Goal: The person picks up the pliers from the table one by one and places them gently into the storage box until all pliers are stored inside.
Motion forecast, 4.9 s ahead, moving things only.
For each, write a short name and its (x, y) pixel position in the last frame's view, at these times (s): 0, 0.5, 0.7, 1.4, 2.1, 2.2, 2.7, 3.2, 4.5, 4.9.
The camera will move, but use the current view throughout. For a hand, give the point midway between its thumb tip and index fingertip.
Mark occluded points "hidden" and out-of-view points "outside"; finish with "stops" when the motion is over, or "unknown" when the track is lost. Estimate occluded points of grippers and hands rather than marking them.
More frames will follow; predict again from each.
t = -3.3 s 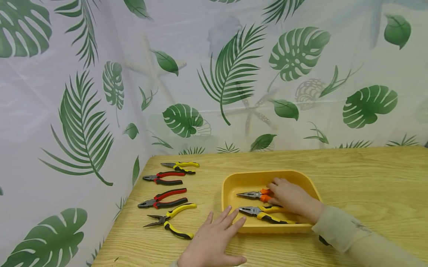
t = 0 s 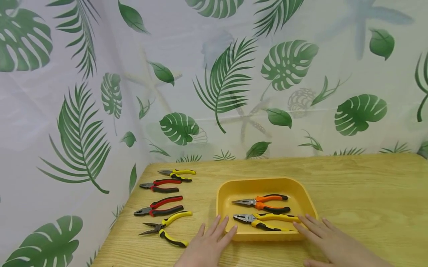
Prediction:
left hand: (243, 237) (243, 233) (243, 234) (243, 234) (229, 223) (225, 222) (205, 221) (194, 220) stops

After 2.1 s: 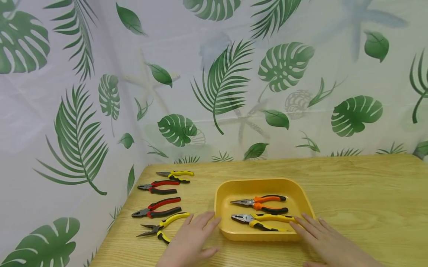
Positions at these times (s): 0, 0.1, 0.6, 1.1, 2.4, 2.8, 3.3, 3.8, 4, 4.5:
left hand: (227, 225) (222, 223) (202, 222) (191, 221) (188, 223) (189, 222) (189, 222) (190, 221) stops

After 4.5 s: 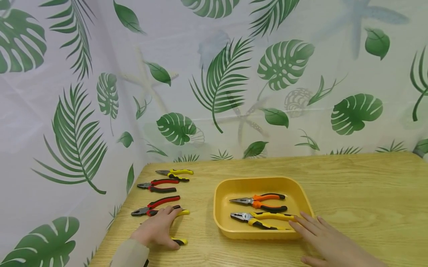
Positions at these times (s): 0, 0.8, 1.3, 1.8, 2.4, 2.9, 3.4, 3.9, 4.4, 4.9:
yellow and black needle-nose pliers with open jaws: (165, 226) (165, 227) (166, 227) (166, 223) (168, 214) (171, 206) (177, 202) (192, 198) (213, 196) (229, 199)
left hand: (192, 219) (194, 218) (195, 218) (195, 215) (197, 208) (201, 202) (206, 197) (220, 193) (239, 192) (255, 195)

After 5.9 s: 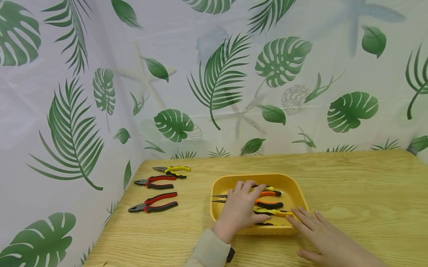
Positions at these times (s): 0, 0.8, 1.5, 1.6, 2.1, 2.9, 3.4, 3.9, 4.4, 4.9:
yellow and black needle-nose pliers with open jaws: (245, 200) (251, 204) (248, 209) (248, 209) (246, 210) stops
left hand: (271, 195) (273, 200) (272, 205) (272, 205) (271, 206) (271, 197) (269, 196) (268, 197) (266, 192) (265, 189)

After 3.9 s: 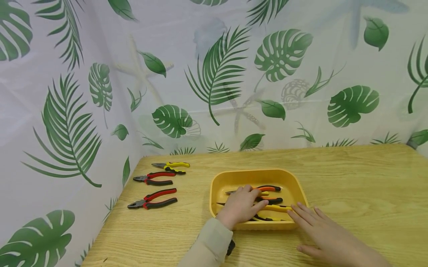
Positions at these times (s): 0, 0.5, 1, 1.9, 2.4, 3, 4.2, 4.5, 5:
left hand: (268, 193) (266, 188) (264, 185) (257, 184) unknown

